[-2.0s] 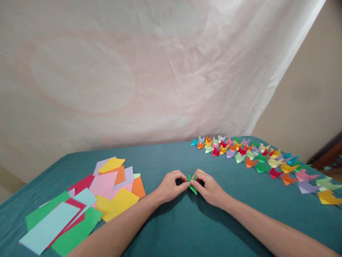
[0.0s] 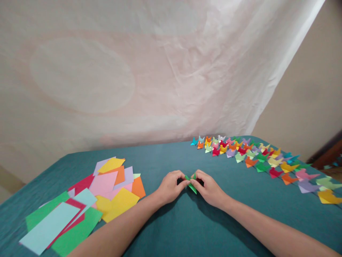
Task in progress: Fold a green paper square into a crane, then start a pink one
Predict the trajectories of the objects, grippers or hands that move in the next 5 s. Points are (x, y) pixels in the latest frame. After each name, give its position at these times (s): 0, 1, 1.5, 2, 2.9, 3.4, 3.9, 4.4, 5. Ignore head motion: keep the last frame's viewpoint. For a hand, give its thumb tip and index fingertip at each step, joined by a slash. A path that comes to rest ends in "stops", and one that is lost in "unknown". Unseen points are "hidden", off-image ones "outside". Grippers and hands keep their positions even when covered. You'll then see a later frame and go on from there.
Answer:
left hand: (189, 182)/(186, 185) (188, 182)/(186, 184) (187, 183)/(186, 183) (187, 183)/(186, 183) (187, 189)/(187, 171) (184, 186)/(187, 172) (187, 186)/(186, 179) (188, 186)/(185, 187) (189, 187)/(187, 186)
right hand: (192, 181)/(195, 186) (193, 180)/(196, 186) (192, 183)/(191, 185) (192, 183)/(193, 186) (193, 188)/(190, 172) (192, 187)/(189, 175) (194, 179)/(193, 182) (192, 182)/(190, 185) (192, 183)/(191, 185)

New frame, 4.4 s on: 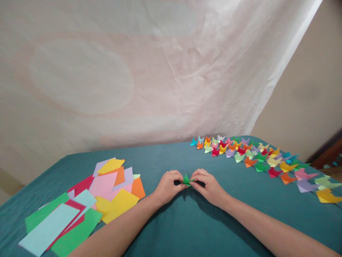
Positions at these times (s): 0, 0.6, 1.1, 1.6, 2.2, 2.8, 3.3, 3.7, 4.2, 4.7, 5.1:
left hand: (188, 186)/(185, 187) (189, 187)/(186, 187) (189, 187)/(188, 187) (182, 184)/(187, 180) (185, 186)/(188, 181) (183, 183)/(187, 178) (183, 181)/(186, 181) (183, 179)/(185, 178) (184, 180)/(187, 178) (183, 183)/(188, 177) (188, 189)/(190, 181)
right hand: (192, 183)/(190, 186) (192, 183)/(190, 186) (191, 183)/(190, 186) (193, 183)/(192, 185) (189, 189)/(189, 181) (191, 187)/(189, 177) (193, 181)/(192, 184) (193, 181)/(193, 185) (194, 181)/(193, 185) (193, 182)/(192, 184) (192, 186)/(189, 182)

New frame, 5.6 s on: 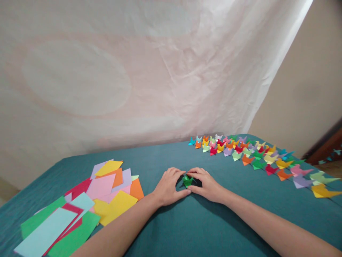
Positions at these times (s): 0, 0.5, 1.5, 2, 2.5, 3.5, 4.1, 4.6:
left hand: (190, 193)/(189, 175) (188, 185)/(188, 181) (183, 180)/(185, 176) (188, 186)/(185, 188) (187, 184)/(184, 189) (186, 182)/(182, 185) (187, 181)/(184, 186) (187, 182)/(185, 186)
right hand: (190, 188)/(186, 177) (193, 181)/(192, 182) (193, 178)/(194, 182) (191, 183)/(193, 186) (190, 185)/(191, 188) (191, 182)/(195, 187) stops

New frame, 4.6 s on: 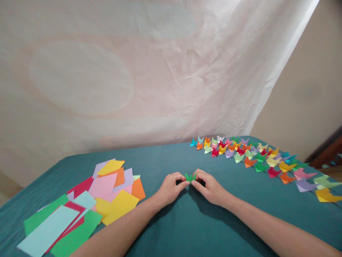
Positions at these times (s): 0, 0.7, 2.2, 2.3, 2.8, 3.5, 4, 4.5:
green origami crane: (190, 178) (190, 180) (191, 183) (191, 183) (190, 183) (190, 183) (191, 182) (222, 155)
left hand: (189, 183)/(187, 187) (187, 181)/(188, 179) (187, 185)/(190, 181) (187, 184)/(190, 180) (185, 185)/(185, 179) (184, 185)/(187, 176) stops
right hand: (194, 182)/(198, 186) (195, 178)/(194, 180) (195, 186)/(191, 175) (197, 185)/(192, 175) (195, 186)/(191, 177) (194, 189)/(190, 177) (199, 179)/(196, 181) (228, 153)/(228, 155)

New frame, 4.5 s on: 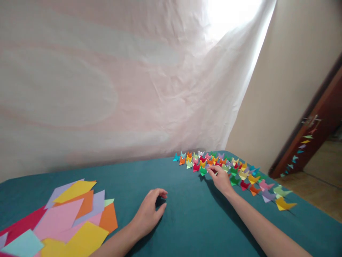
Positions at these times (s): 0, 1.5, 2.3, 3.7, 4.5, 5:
pink paper square: (59, 218) (59, 218) (59, 218) (59, 218) (43, 232) (57, 225)
left hand: (163, 205)/(167, 195) (164, 204)/(169, 198) (164, 205)/(168, 200) (94, 219)/(101, 212) (67, 238)/(74, 227) (71, 224)/(59, 219)
right hand: (208, 169)/(208, 171) (207, 170)/(208, 172) (200, 179)/(203, 183) (180, 253)/(169, 232) (179, 256)/(169, 237) (179, 255)/(169, 237)

